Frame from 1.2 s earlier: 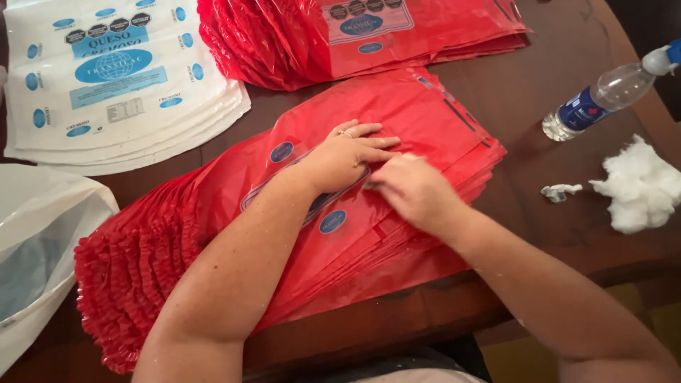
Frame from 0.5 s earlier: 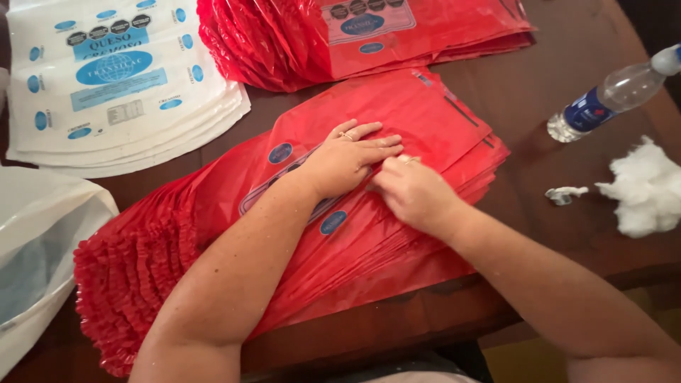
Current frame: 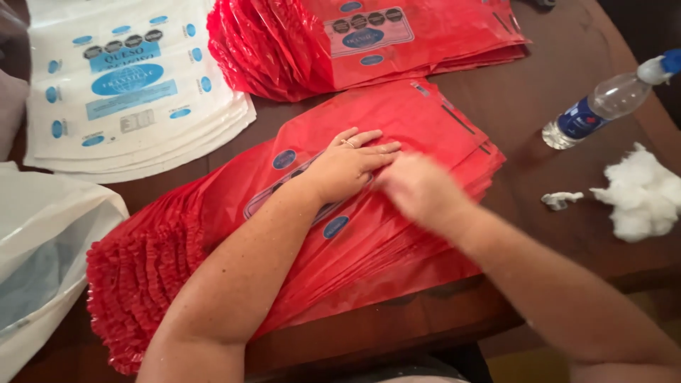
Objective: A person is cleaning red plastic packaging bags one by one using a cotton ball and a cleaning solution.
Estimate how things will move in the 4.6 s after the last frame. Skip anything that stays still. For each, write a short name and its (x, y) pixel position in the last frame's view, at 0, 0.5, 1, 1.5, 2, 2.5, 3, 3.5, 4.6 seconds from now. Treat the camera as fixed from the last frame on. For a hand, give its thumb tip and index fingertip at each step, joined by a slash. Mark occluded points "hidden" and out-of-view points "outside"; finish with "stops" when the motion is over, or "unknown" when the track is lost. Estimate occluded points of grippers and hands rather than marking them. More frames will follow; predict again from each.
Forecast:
red plastic packaging bag: (336, 177) (337, 178) (336, 176) (345, 179) (344, 181) (336, 184) (340, 190) (344, 182) outside
small white cotton wad: (395, 173) (415, 153) (448, 132) (462, 132) (458, 140) (455, 143) (455, 146) (450, 180) (508, 24)
left hand: (368, 172)/(399, 156) (366, 172)/(400, 156) (368, 174)/(402, 154) (378, 169)/(388, 153) (314, 299)/(308, 252) (300, 319)/(300, 262) (288, 275)/(275, 278) (254, 266)/(286, 251) (351, 67)/(360, 63)
right hand: (382, 184)/(376, 179) (426, 155)/(420, 151) (451, 136)/(453, 127) (471, 135)/(464, 128) (467, 142)/(461, 138) (465, 147)/(461, 146) (463, 148)/(461, 150) (457, 178)/(456, 177) (510, 26)/(517, 19)

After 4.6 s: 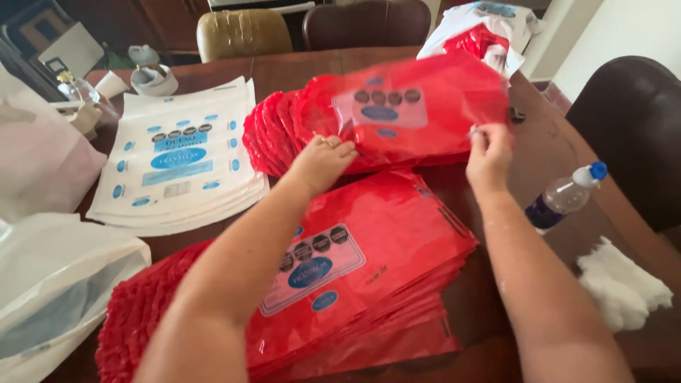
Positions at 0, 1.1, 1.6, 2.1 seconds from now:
red plastic packaging bag: (396, 109) (373, 134) stops
small white cotton wad: (475, 131) (345, 253) (345, 265) (345, 267)
left hand: (347, 156)/(355, 154) (336, 261)/(334, 255) (337, 274)/(336, 270) (341, 276)/(328, 260)
right hand: (476, 132)/(481, 128) (354, 252)/(355, 245) (355, 258)/(353, 251) (349, 265)/(352, 254)

